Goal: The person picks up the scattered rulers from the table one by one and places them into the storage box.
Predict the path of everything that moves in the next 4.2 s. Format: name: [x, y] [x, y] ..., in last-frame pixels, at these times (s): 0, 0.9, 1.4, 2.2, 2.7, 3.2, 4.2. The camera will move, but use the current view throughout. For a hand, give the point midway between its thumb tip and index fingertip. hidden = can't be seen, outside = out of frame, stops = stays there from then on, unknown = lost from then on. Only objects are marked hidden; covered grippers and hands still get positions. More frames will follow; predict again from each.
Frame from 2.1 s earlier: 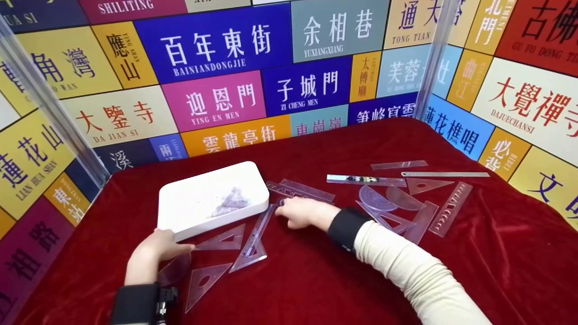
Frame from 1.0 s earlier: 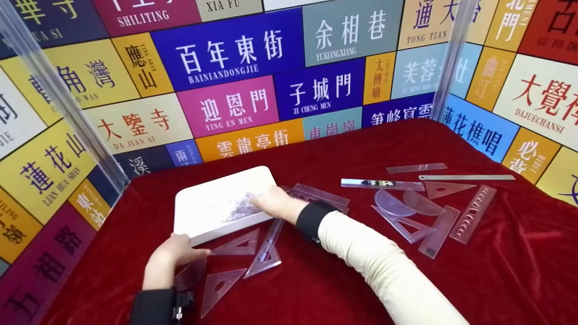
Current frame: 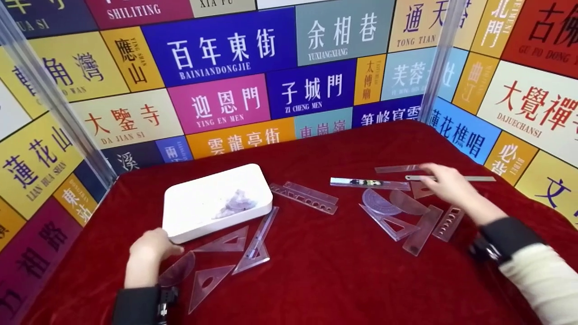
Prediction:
clear protractor: [179, 269] [184, 265] [174, 270] [219, 193] [233, 199] hidden hidden
clear set square with oval hole: [207, 283] [207, 283] [207, 283] [207, 283] [207, 283] [202, 280] [191, 274]
left hand: [183, 245] [188, 265] [181, 266] [217, 180] [229, 194] unknown
right hand: [421, 168] [293, 189] [277, 205] [276, 211] stops

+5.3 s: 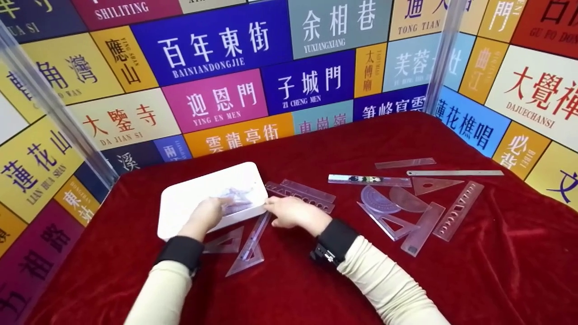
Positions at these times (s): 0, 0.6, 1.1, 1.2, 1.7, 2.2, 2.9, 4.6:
left hand: [232, 202] [245, 250] [248, 265] [249, 261] [249, 260] [257, 258] [264, 252] unknown

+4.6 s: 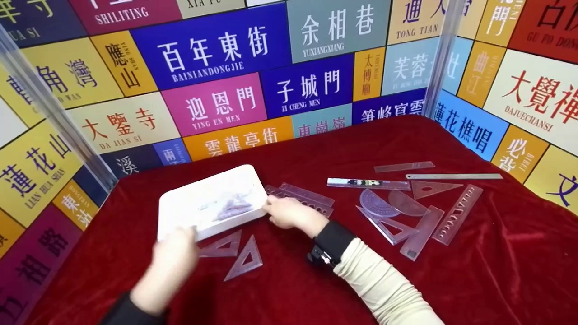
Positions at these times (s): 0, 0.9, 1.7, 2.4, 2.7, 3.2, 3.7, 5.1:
small clear set square: [247, 260] [247, 260] [248, 253] [246, 248] [244, 250] [221, 203] [232, 200] hidden

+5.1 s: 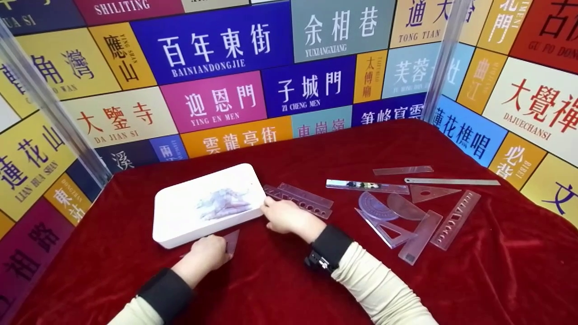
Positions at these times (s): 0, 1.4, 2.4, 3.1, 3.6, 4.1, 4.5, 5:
long clear set square: [227, 244] [226, 247] [216, 176] [226, 200] hidden hidden hidden hidden
left hand: [231, 250] [233, 253] [220, 176] [219, 200] [229, 217] [221, 222] stops
right hand: [271, 213] [271, 213] [270, 213] [270, 213] [271, 213] [270, 213] [297, 198] [315, 209]

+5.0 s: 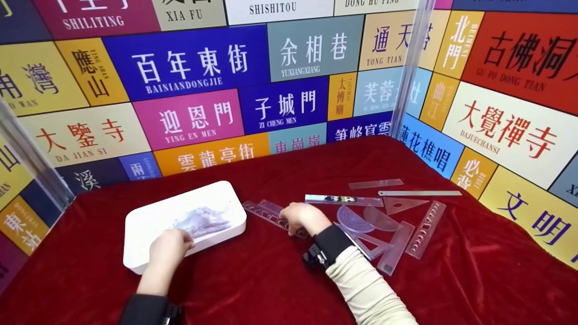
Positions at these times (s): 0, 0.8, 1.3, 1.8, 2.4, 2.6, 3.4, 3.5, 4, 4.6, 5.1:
clear stencil ruler with round holes: [275, 218] [277, 220] [273, 214] [271, 185] [218, 203] [218, 202] [199, 226] [198, 226] hidden hidden hidden
plain clear straight ruler: [274, 209] [274, 209] [274, 209] [274, 209] [274, 209] [274, 209] [276, 223] [275, 223] [276, 226] [274, 196] [216, 217]
left hand: [199, 242] [199, 242] [199, 242] [198, 241] [196, 201] [193, 205] [177, 235] [177, 236] [180, 231] [186, 222] [217, 208]
right hand: [294, 225] [302, 225] [302, 219] [291, 188] [261, 191] [262, 185] [295, 228] [294, 228] [298, 229] [298, 207] [264, 211]

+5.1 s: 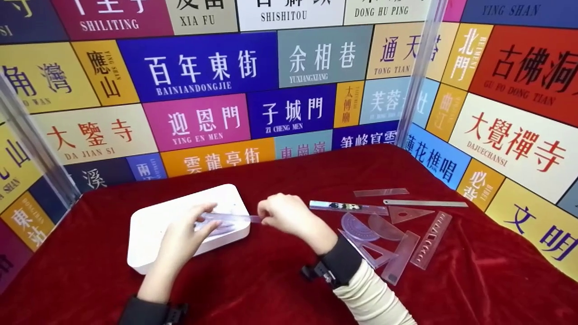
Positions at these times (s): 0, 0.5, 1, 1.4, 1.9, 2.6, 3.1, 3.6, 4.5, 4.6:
plain clear straight ruler: [231, 218] [213, 203] [196, 230] hidden hidden hidden hidden hidden hidden hidden
purple translucent protractor: [358, 227] [358, 227] [358, 227] [358, 227] [358, 227] [351, 226] [352, 228] [353, 228] [275, 227] [264, 241]
left hand: [223, 210] [187, 209] [168, 234] [180, 238] [193, 245] [193, 246] [193, 248] [193, 249] [247, 227] [256, 235]
right hand: [269, 216] [273, 202] [277, 202] [284, 196] [344, 191] [349, 217] [353, 220] [358, 216] [286, 212] [275, 226]

